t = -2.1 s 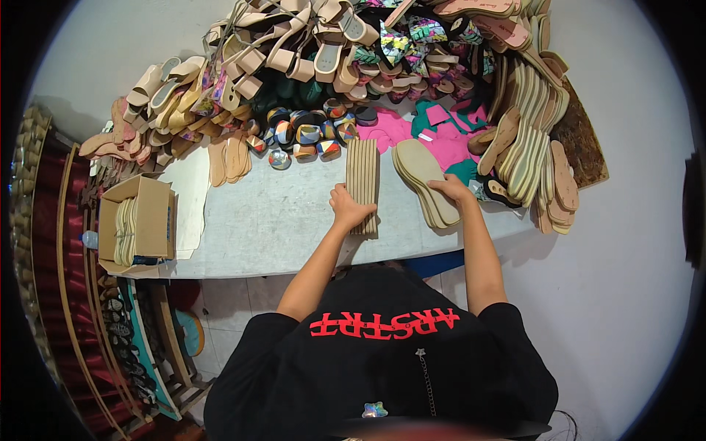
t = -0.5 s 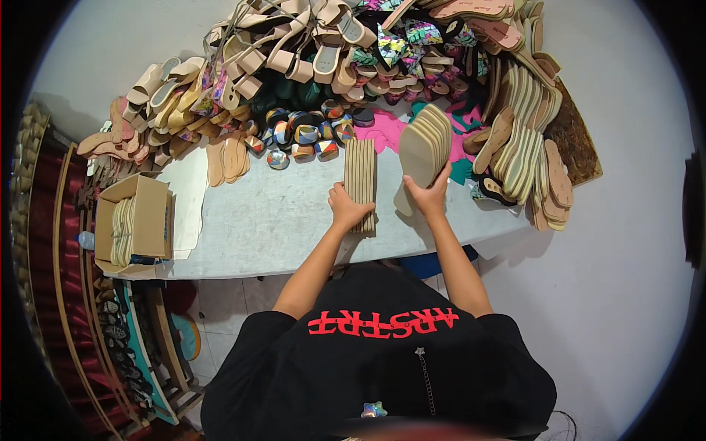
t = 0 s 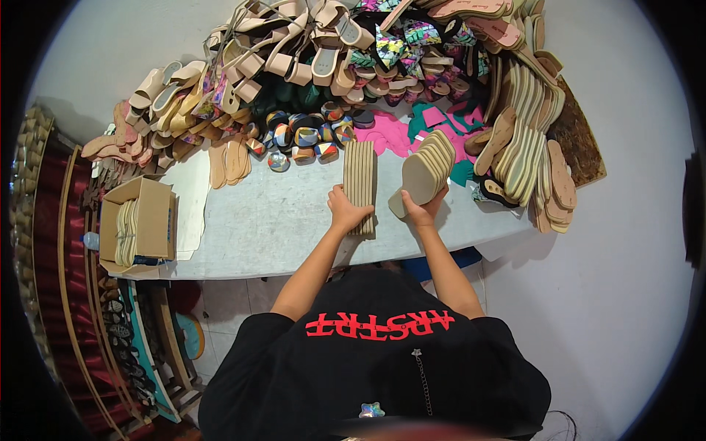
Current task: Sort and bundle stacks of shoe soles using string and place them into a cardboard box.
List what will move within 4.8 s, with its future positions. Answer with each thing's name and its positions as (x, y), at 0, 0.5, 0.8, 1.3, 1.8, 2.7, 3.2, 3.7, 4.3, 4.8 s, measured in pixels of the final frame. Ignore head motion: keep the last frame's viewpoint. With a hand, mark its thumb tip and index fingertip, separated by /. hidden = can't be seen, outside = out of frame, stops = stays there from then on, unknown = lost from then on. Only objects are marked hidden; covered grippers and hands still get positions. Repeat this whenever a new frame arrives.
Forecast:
stack of beige shoe soles with pink undersides: (359, 184) (359, 184) (360, 185) (360, 187) (364, 190) (350, 199) (327, 194) (322, 197) (324, 199) (328, 198)
stack of beige shoe soles with pink undersides: (425, 173) (407, 176) (393, 184) (388, 186) (392, 190) (376, 197) (350, 189) (326, 192) stops
left hand: (369, 208)/(342, 189) (370, 208)/(342, 188) (373, 210)/(345, 191) (374, 211)/(345, 190) (364, 192)/(348, 190) (356, 205)/(335, 200) (331, 198)/(322, 201) (308, 196)/(322, 200) (316, 181)/(319, 180) (318, 179)/(313, 183)
right hand: (403, 195)/(441, 177) (397, 182)/(431, 171) (382, 189)/(413, 179) (375, 189)/(409, 174) (384, 188)/(403, 176) (372, 202)/(388, 191) (357, 199)/(366, 175) (323, 204)/(335, 199) (352, 163)/(346, 184) (343, 162)/(314, 171)

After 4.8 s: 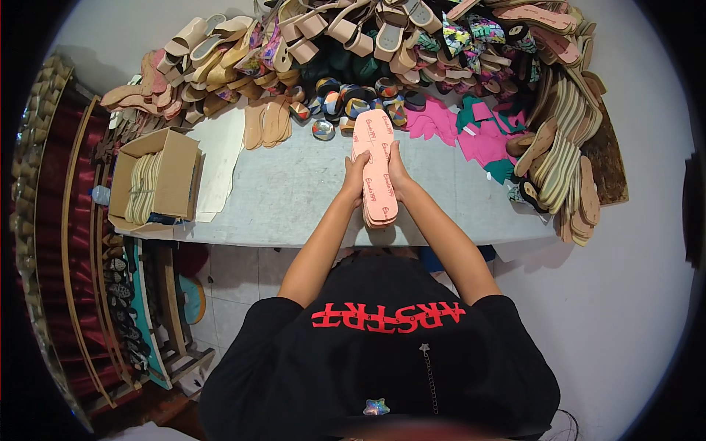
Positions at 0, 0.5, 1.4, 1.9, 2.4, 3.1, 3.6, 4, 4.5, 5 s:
long gray string: hidden hidden outside outside outside outside outside (312, 4) (305, 60) (262, 80)
long gray string: hidden hidden outside outside outside outside (300, 28) (260, 45) (233, 4) (261, 18)
left hand: (367, 153)/(355, 157) (386, 232)/(341, 189) (380, 239)/(344, 201) (308, 202)/(299, 182) (255, 112)/(250, 97) (279, 22)/(285, 20) (265, 46)/(266, 43) (222, 49)/(222, 50) outside (207, 32)/(215, 15)
right hand: (395, 140)/(361, 145) (380, 81)/(382, 95) (345, 96)/(356, 98) (313, 6)/outside outside unknown

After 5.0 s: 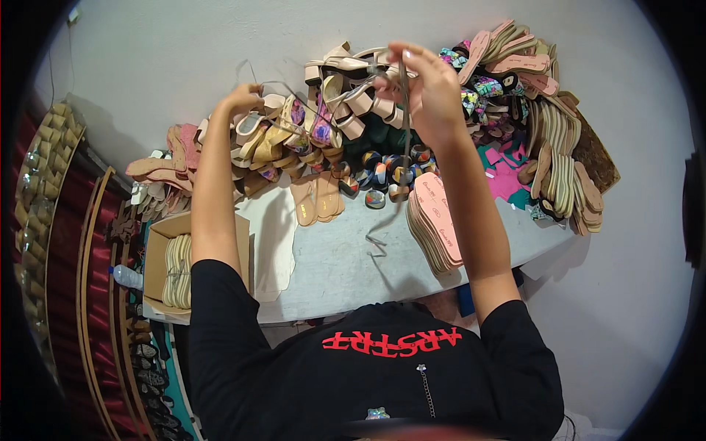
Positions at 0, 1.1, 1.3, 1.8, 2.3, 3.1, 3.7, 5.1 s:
long gray string: (406, 149) (400, 237) (398, 226) (396, 208) (422, 229) (436, 225) (399, 232) (373, 276)
long gray string: (292, 97) (264, 158) (281, 174) stops
left hand: (258, 107)/(258, 91) (291, 117)/(287, 109) (369, 174)/(374, 163) (362, 223)/(365, 233) (373, 236)/(374, 243) (352, 250)/(352, 254) (304, 263)/(304, 265) (280, 272)/(278, 272)
right hand: (405, 56)/(383, 48) (393, 188)/(387, 183) (394, 186)/(388, 182) (464, 173)/(461, 168) (489, 203)/(494, 186) (493, 203)/(492, 209) (483, 200)/(483, 202) (440, 216)/(436, 211)

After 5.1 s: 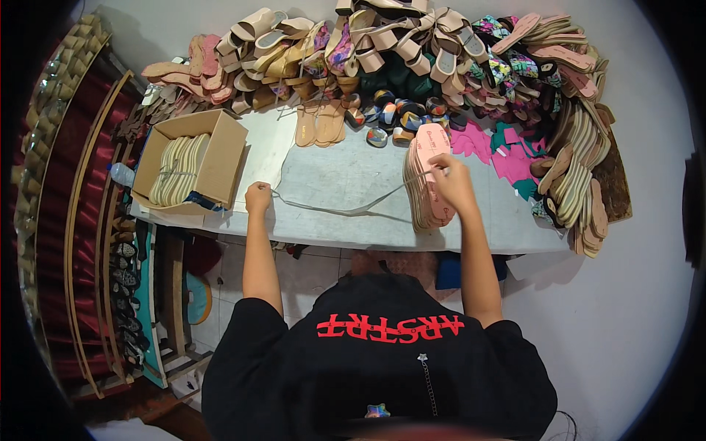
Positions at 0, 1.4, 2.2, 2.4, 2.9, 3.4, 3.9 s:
long gray string: (353, 211) (371, 184) stops
left hand: (267, 187)/(266, 187) (438, 199)/(418, 194) (431, 195)/(430, 199) (430, 193)/(427, 199) (431, 190)/(427, 201) (425, 196)/(412, 194) (417, 195)/(423, 201)
right hand: (436, 169)/(434, 163) (442, 205)/(435, 208) (456, 190)/(426, 205) (450, 182)/(421, 198) (425, 201)/(416, 203) (438, 197)/(420, 209) (441, 201)/(437, 198)

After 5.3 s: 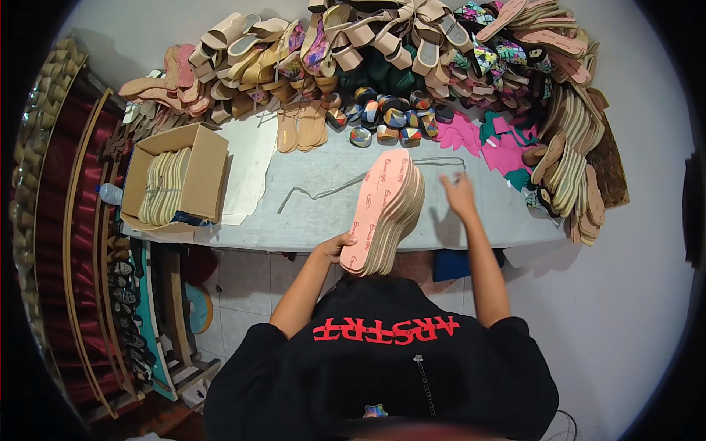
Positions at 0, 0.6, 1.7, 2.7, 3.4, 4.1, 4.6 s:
stack of beige shoe soles with pink undersides: (398, 214) (412, 200) (412, 183) hidden hidden (485, 215) (439, 189)
stack of beige shoe soles with pink undersides: (375, 211) (404, 196) (434, 192) hidden hidden (517, 222) (464, 182)
long gray string: (355, 181) (355, 181) (355, 181) (379, 170) (399, 179) (396, 195) (379, 197)
left hand: (354, 242)/(372, 234) (389, 233)/(390, 199) (423, 185)/(390, 176) (408, 189)/(392, 169) (393, 195)/(397, 181) (443, 214)/(453, 195) (329, 206)/(330, 195)
right hand: (441, 179)/(457, 169) (403, 213)/(410, 192) (437, 206)/(415, 195) unknown

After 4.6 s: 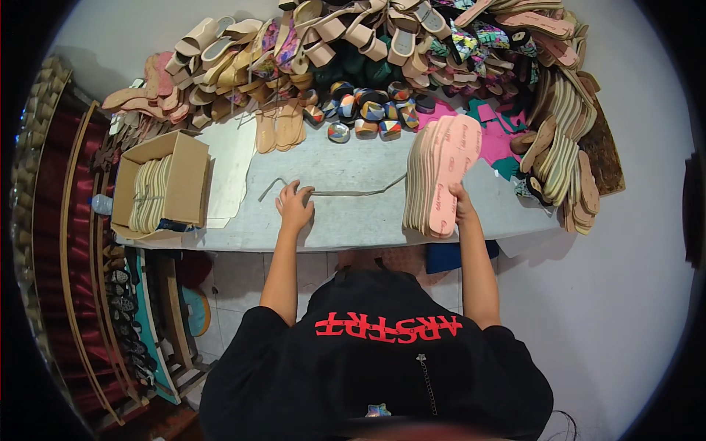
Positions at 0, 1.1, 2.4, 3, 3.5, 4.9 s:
stack of beige shoe soles with pink undersides: (421, 182) (392, 180) (392, 181) (396, 181) (395, 181) (391, 182)
stack of beige shoe soles with pink undersides: (448, 174) (365, 187) (350, 192) (351, 192) (362, 185) (361, 185)
long gray string: (359, 193) (345, 207) (432, 169) (433, 169) (429, 173) (426, 174)
left hand: (311, 203)/(312, 192) (295, 211)/(294, 208) (306, 187)/(311, 186) (328, 196)/(321, 197) (359, 195)/(343, 191) (379, 229)/(353, 197)
right hand: (453, 186)/(435, 177) (364, 203)/(407, 162) (397, 173)/(413, 169) (413, 175)/(406, 173) (412, 175)/(402, 180) (411, 185)/(410, 188)

